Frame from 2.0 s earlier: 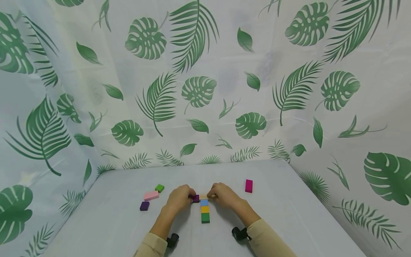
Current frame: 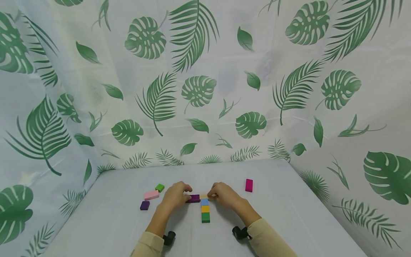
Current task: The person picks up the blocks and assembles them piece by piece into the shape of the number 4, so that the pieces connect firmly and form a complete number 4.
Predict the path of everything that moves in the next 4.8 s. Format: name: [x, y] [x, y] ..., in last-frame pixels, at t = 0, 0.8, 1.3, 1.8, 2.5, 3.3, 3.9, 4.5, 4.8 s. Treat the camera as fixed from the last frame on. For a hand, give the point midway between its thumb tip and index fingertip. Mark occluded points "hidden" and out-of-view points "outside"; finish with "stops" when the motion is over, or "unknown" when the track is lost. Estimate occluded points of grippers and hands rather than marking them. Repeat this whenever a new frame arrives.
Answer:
left hand: [198, 193] [186, 188] [179, 187] [174, 190] [171, 193] [160, 198] [157, 202] stops

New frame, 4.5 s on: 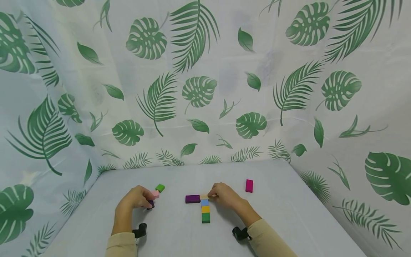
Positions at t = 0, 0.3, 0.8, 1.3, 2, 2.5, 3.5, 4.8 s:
small dark purple block: [150, 204] [152, 204] [153, 203] [155, 203] [156, 202] [158, 201] [164, 200] [170, 199]
left hand: [159, 203] [160, 202] [161, 201] [163, 201] [164, 201] [166, 200] [173, 198] [177, 197]

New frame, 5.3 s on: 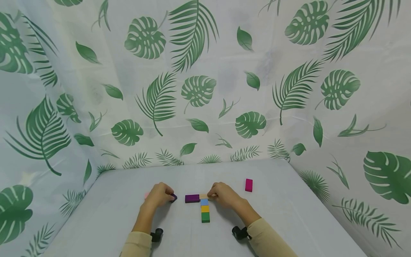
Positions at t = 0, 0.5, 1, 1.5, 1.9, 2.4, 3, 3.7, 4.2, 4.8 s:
small dark purple block: [173, 198] [176, 198] [177, 197] [179, 196] [180, 196] stops
left hand: [180, 195] [182, 195] [183, 195] [186, 195] [187, 194] [188, 194] [190, 194] [190, 194] [190, 193] [181, 185]

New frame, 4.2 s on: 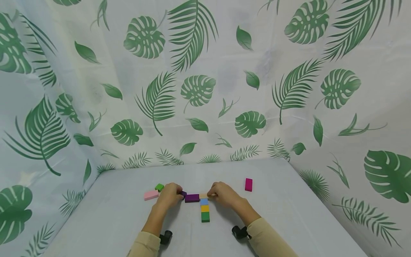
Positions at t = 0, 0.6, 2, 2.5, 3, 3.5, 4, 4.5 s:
light pink rectangular block: [151, 195] [151, 195] hidden hidden [154, 196] [156, 195] stops
left hand: [190, 193] [181, 185] [167, 187] [165, 189] [165, 189] [166, 193] stops

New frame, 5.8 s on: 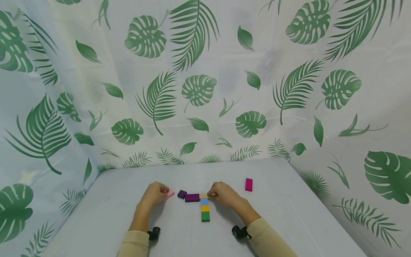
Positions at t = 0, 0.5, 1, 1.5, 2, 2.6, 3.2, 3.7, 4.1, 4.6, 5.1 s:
light pink rectangular block: [168, 193] [172, 192] [175, 189] [177, 187] [179, 185] [181, 184] [184, 183] [185, 182] [187, 183] stops
left hand: [175, 192] [178, 191] [181, 188] [183, 186] [184, 184] [187, 183] [191, 183] [192, 182] [194, 182] stops

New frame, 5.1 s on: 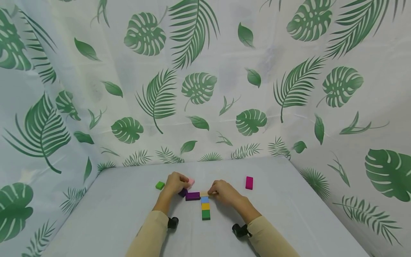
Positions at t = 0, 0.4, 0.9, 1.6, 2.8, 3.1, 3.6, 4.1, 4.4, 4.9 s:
left hand: [197, 182] [196, 182] [197, 183] [197, 183] [175, 172] [172, 173] [170, 175] [169, 176] [169, 178] [170, 181]

